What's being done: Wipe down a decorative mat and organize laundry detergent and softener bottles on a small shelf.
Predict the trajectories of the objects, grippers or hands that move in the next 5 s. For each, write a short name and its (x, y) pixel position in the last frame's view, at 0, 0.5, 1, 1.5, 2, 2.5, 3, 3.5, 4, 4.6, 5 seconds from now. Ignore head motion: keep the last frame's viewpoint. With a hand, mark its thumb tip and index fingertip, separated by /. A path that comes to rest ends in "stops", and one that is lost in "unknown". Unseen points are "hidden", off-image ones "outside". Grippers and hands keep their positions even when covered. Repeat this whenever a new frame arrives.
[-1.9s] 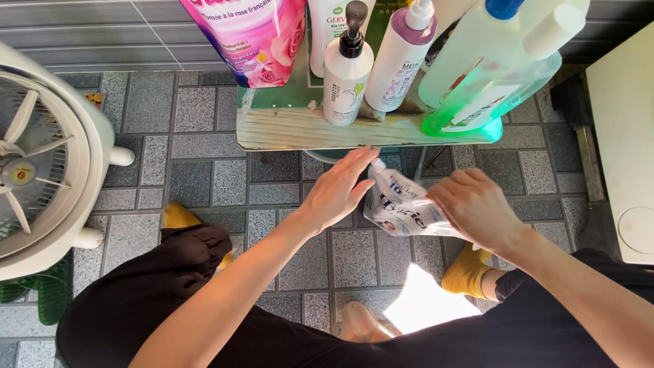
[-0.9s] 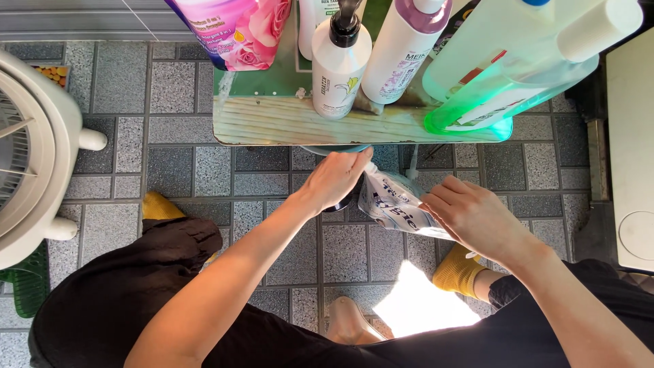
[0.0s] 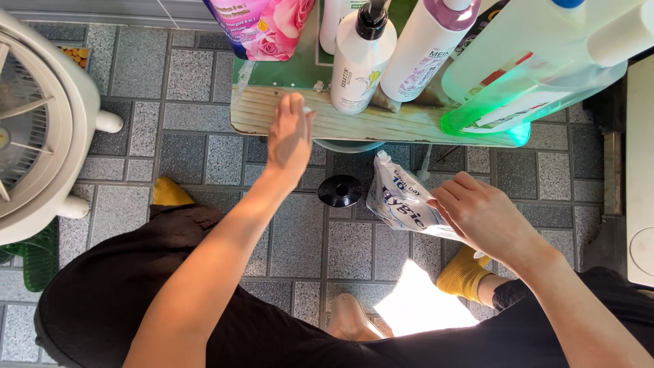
Hygiene fabric softener refill pouch: (407, 201) (408, 194) (409, 193) (418, 193) (425, 190) (419, 196) (450, 228) (433, 219) (424, 219) stops
small black bottle: (340, 191) (340, 191) (335, 177) (326, 178) (329, 173) (334, 169) stops
left hand: (313, 112)/(302, 105) (342, 213)/(332, 160) (350, 190)/(323, 159) (342, 193)/(312, 163) (344, 187)/(314, 161) (345, 193)/(293, 178) (391, 212)/(394, 196) (380, 209)/(402, 197) (373, 209)/(411, 200) (376, 210)/(410, 204) (378, 210)/(411, 206)
right hand: (432, 211)/(437, 200) (438, 205)/(445, 190) (441, 202)/(450, 182) (454, 207)/(463, 176) (480, 226)/(480, 227) (484, 203)/(481, 222) (547, 206)/(530, 237) (482, 188)/(463, 210) (459, 175)/(446, 199) (444, 174)/(435, 195) (435, 171)/(426, 190)

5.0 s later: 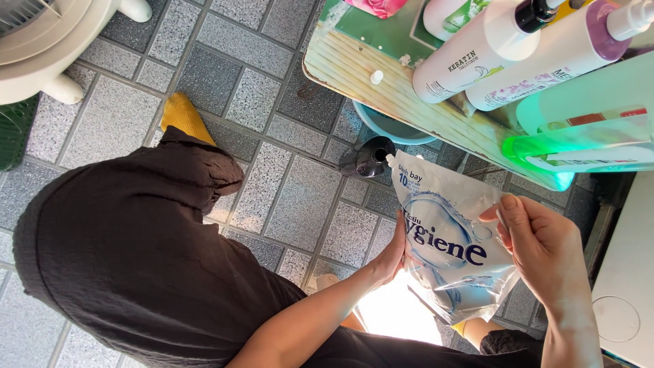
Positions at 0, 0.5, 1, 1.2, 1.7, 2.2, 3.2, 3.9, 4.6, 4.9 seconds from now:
Hygiene fabric softener refill pouch: (451, 239) (453, 240) (454, 241) (455, 241) (455, 237) (456, 236) (460, 241) stops
left hand: (399, 214)/(422, 220) (400, 215)/(428, 220) (402, 215)/(432, 220) (403, 214)/(433, 221) (403, 211)/(435, 217) (403, 211)/(437, 218) (407, 214)/(442, 220) stops
right hand: (506, 202)/(482, 217) (502, 196)/(481, 212) (498, 192)/(480, 209) (499, 190)/(481, 209) (500, 184)/(482, 203) (500, 183)/(483, 200) (507, 186)/(491, 205) (506, 188)/(490, 206) (509, 190)/(495, 206) (509, 191)/(495, 205)

